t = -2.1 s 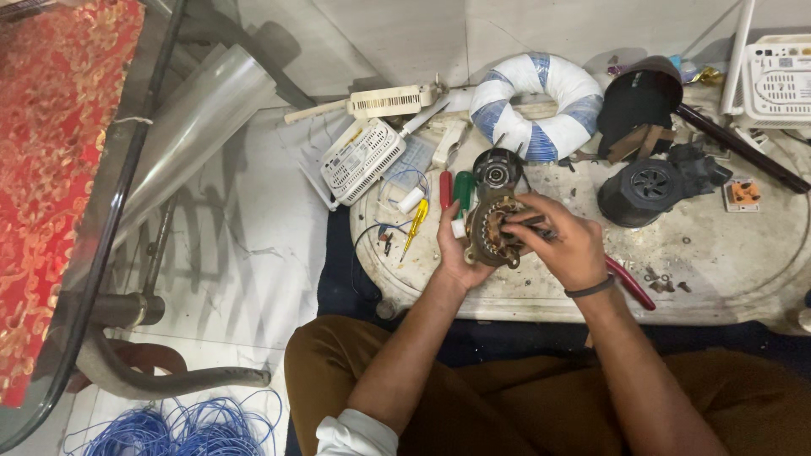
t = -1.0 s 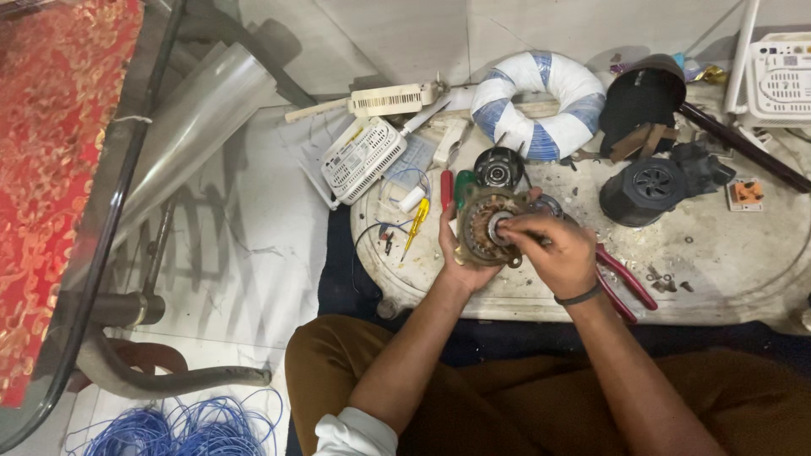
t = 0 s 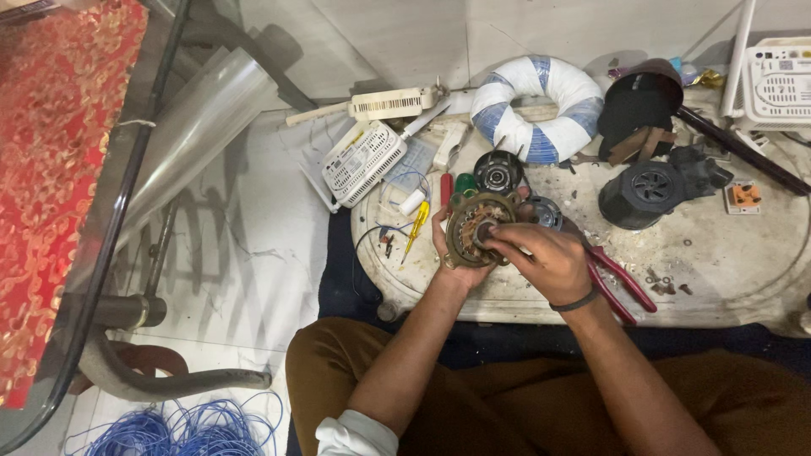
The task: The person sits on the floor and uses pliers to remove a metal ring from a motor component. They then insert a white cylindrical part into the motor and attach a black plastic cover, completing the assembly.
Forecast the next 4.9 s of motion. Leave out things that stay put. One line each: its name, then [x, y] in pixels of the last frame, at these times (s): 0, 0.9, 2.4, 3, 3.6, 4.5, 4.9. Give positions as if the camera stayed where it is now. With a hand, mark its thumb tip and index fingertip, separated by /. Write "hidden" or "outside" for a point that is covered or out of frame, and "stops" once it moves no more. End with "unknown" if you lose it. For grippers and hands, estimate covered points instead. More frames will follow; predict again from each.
motor stator with copper windings and white capacitor: [480, 229] [479, 226] [479, 227] [475, 221] [472, 215] [473, 218] [474, 211]
black round rotor cover with shaft: [541, 215] [541, 215] [541, 215] [528, 221] [521, 218] [514, 218] [525, 206]
left hand: [439, 202]/[508, 185] [443, 194]/[507, 184] [439, 197]/[502, 183] [435, 199]/[486, 182] [424, 198]/[468, 176] [429, 201]/[471, 183] [425, 196]/[461, 176]
right hand: [492, 246]/[495, 229] [493, 246]/[505, 236] [495, 244]/[511, 235] [518, 250]/[534, 193] [506, 253]/[543, 177] [499, 259]/[531, 179] [550, 220]/[529, 189]

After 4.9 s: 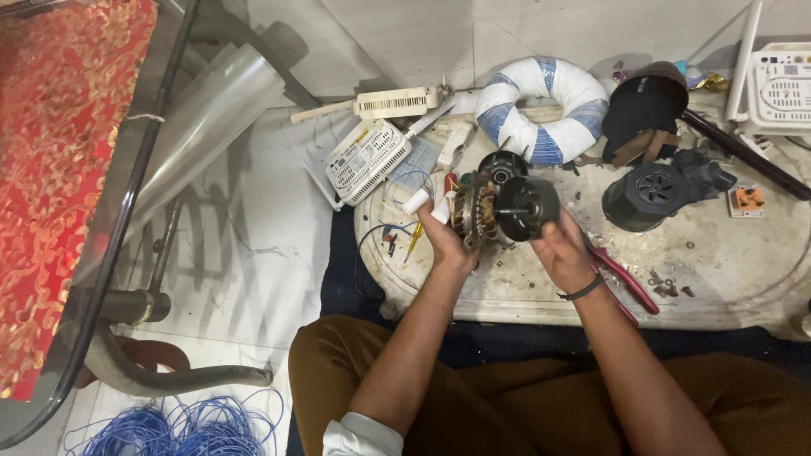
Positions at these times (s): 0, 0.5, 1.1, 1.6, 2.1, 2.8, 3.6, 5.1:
motor stator with copper windings and white capacitor: [474, 212] [478, 209] [477, 212] [478, 210] [512, 198] [527, 201] [517, 207] [519, 204]
black round rotor cover with shaft: [526, 208] [530, 208] [524, 206] [525, 205] [560, 192] [569, 192] [554, 202] [549, 201]
left hand: [425, 196]/[462, 176] [429, 197]/[468, 174] [431, 198]/[468, 174] [414, 197]/[458, 169] [483, 209]/[492, 170] [501, 209]/[507, 175] [491, 215]/[500, 171] [499, 212]/[504, 171]
right hand: [551, 222]/[530, 190] [557, 215]/[524, 199] [525, 231]/[533, 183] [516, 231]/[540, 179] [577, 201]/[554, 184] [586, 200]/[554, 180] [554, 236]/[561, 169] [563, 215]/[556, 177]

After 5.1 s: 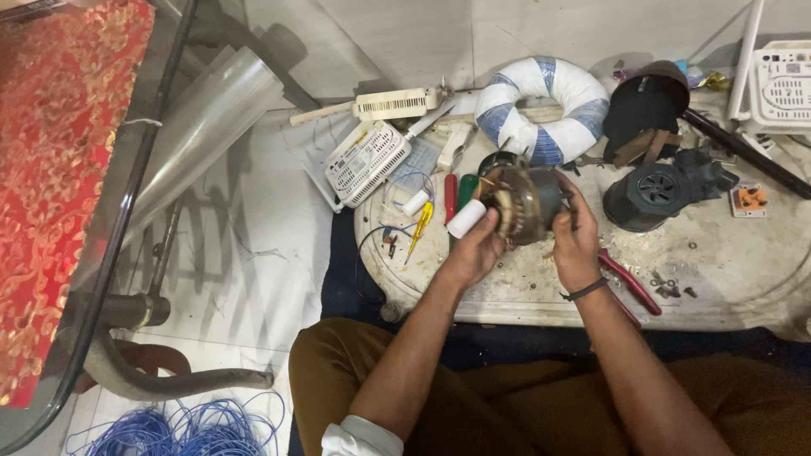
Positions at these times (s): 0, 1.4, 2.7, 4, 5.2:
motor stator with copper windings and white capacitor: [517, 204] [474, 214] [470, 214] [476, 214] [531, 196]
black round rotor cover with shaft: [547, 200] [492, 215] [486, 212] [491, 211] hidden
left hand: [497, 212]/[501, 171] [458, 201]/[494, 190] [452, 198]/[493, 190] [451, 199]/[496, 191] [523, 224]/[486, 165]
right hand: [561, 215]/[554, 176] [476, 253]/[508, 198] [482, 252]/[497, 205] [487, 252]/[512, 181] [558, 205]/[555, 174]

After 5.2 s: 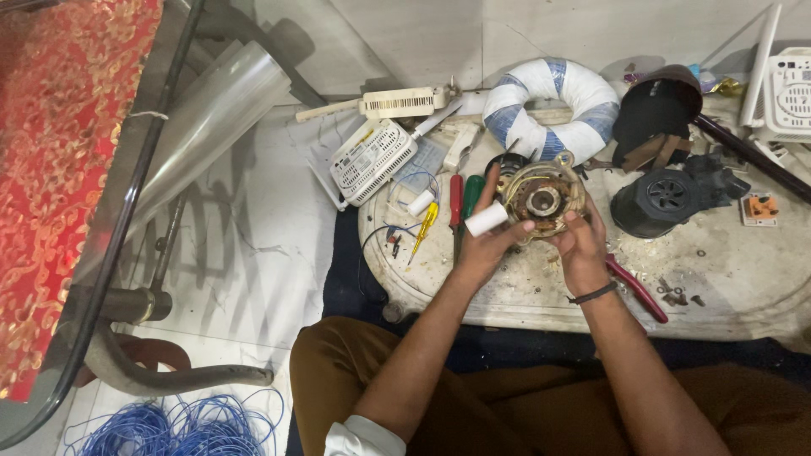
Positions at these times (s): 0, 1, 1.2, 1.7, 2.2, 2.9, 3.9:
motor stator with copper windings and white capacitor: [541, 200] [508, 206] [500, 207] [500, 213] [501, 213] [503, 214] [488, 232]
left hand: [533, 228]/[496, 168] [503, 205]/[491, 183] [497, 206]/[474, 181] [497, 207]/[491, 186] [493, 202]/[494, 189] [495, 205]/[482, 187] [472, 212]/[502, 225]
right hand: [569, 210]/[565, 178] [552, 209]/[538, 186] [537, 211]/[530, 194] [538, 213]/[542, 224] [538, 217]/[538, 240] [539, 220]/[536, 242] [530, 261]/[528, 227]

